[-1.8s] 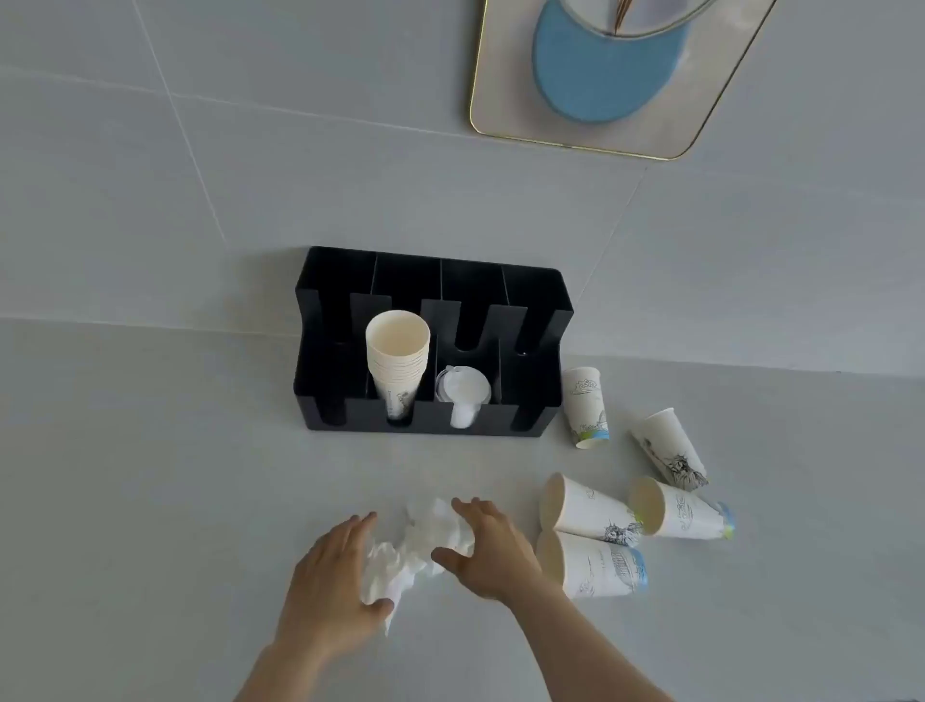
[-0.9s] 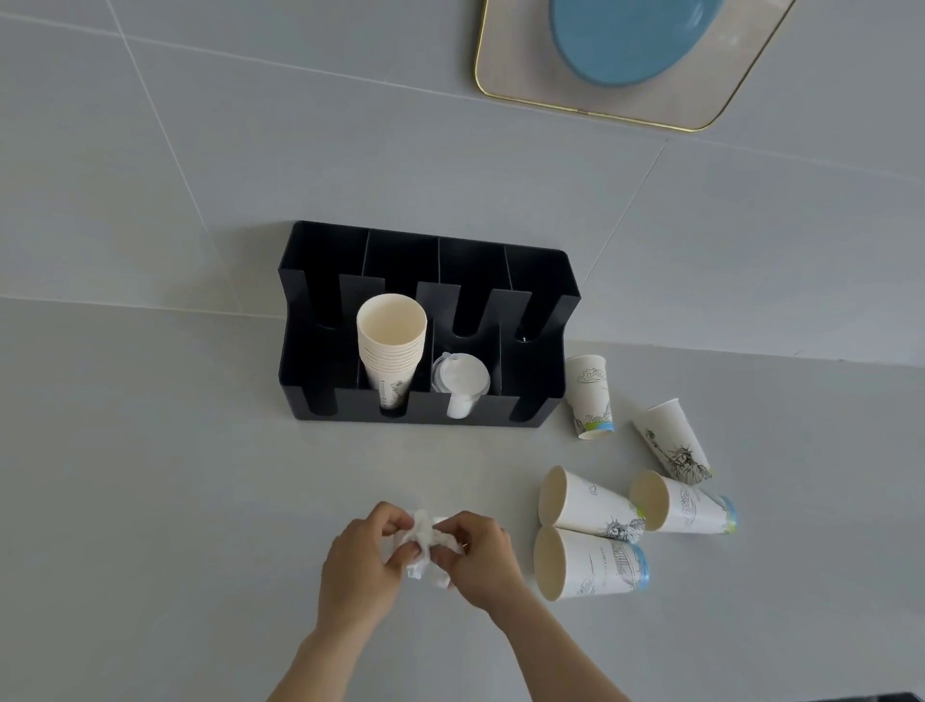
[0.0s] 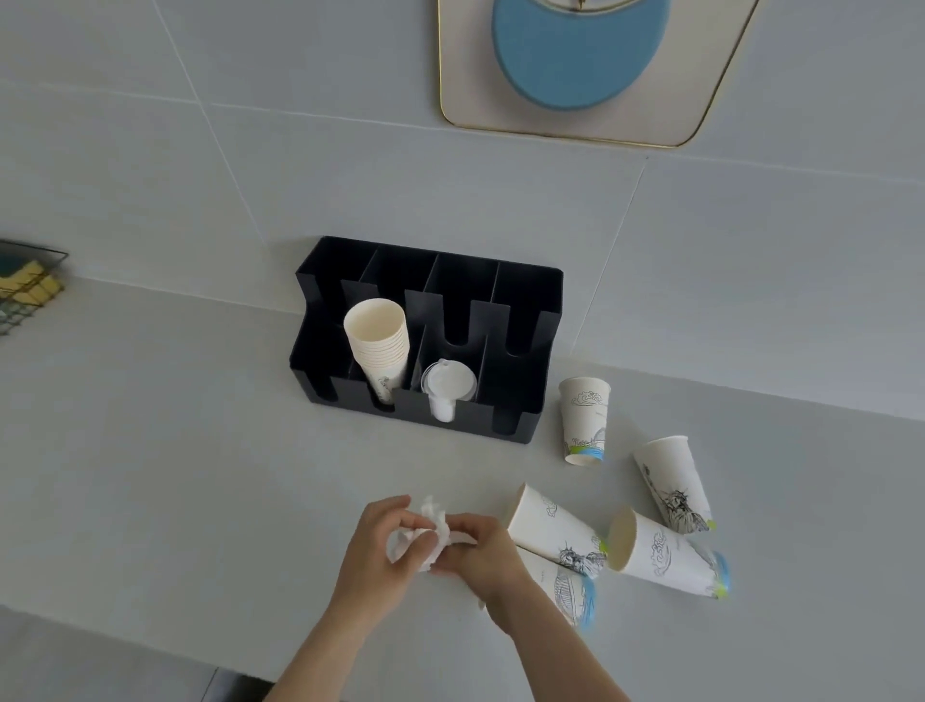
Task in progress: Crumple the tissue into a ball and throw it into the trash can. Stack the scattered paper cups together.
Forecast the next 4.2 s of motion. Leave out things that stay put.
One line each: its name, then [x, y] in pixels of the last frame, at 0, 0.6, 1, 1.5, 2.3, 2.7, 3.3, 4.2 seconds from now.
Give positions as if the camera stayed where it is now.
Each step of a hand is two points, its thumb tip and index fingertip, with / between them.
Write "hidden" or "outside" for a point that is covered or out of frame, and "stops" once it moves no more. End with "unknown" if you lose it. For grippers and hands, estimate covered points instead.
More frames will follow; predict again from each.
white crumpled tissue: [425, 534] [294, 606] [175, 690] outside [230, 701] [230, 701] [230, 701] hidden
left hand: [435, 537]/[432, 535] [262, 605]/[254, 595] outside outside outside outside [101, 566]/[89, 509] [510, 584]/[483, 485]
right hand: [430, 561]/[422, 541] [274, 623]/[274, 587] outside/[94, 694] outside outside/[169, 690] outside/[78, 695] [183, 562]/[195, 498] [548, 544]/[559, 488]

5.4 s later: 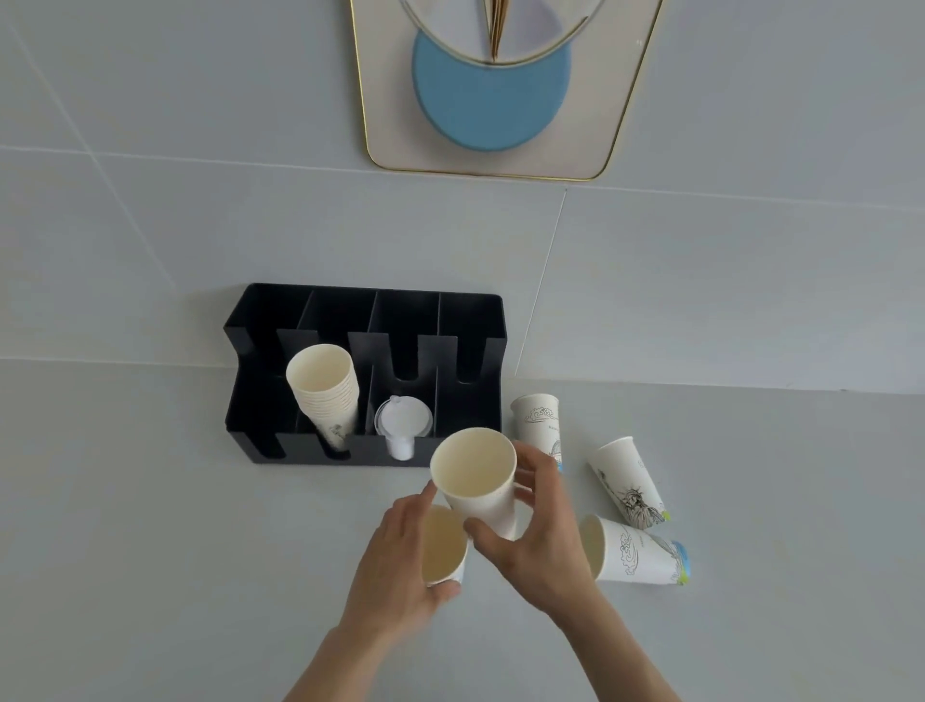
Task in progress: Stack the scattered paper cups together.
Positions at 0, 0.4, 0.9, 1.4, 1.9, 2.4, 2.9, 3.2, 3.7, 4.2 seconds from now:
white printed paper cup: [441, 547] [435, 570] [434, 563] [453, 544] [452, 542] [448, 542] [456, 534] [456, 533] [457, 532] [449, 546]
white printed paper cup: [478, 481] [464, 517] [444, 548] [457, 532] [456, 535] hidden hidden hidden hidden hidden
white printed paper cup: [634, 554] [634, 554] [634, 554] [642, 556] [513, 464] [455, 530] [459, 523] [459, 523] [460, 523] hidden
white printed paper cup: [629, 482] [629, 482] [629, 482] [629, 482] [629, 482] [629, 482] [604, 476] [595, 493] [535, 469] [463, 519]
left hand: [463, 582]/[434, 486] [473, 600]/[435, 489] [463, 593]/[435, 499] [473, 579]/[443, 493] [473, 578]/[444, 492] [467, 576]/[436, 482] [479, 572]/[447, 482] stops
right hand: [470, 525]/[507, 453] [444, 564]/[490, 468] [443, 573]/[468, 507] [623, 616]/[593, 521] [516, 481]/[548, 413] [450, 558]/[473, 484] [588, 487]/[610, 455] [588, 512]/[618, 489] [523, 498]/[544, 452] [448, 564]/[490, 469]

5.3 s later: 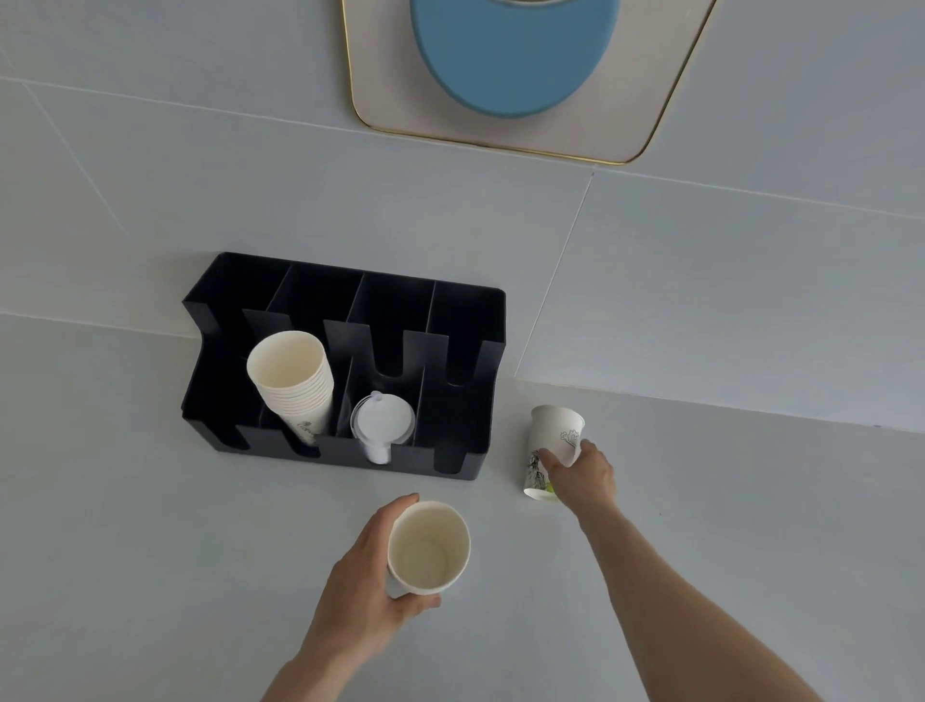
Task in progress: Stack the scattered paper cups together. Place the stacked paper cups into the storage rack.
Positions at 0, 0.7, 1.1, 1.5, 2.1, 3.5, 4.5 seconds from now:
white printed paper cup: [423, 557] [424, 557] [418, 582] [420, 568] [422, 571] [220, 308] [270, 370]
white printed paper cup: [551, 450] [520, 467] [421, 528] [426, 553] [428, 546] [237, 234] [279, 341]
left hand: [444, 607]/[416, 503] [445, 605]/[417, 500] [447, 606]/[417, 509] [449, 607]/[417, 505] [379, 573]/[380, 524] [171, 198]/[196, 220] [243, 337]/[254, 330]
right hand: [542, 453]/[573, 451] [509, 506]/[532, 462] [436, 577]/[461, 504] [431, 575]/[468, 499] [472, 549]/[493, 531] [303, 229]/[280, 228] [314, 346]/[310, 335]

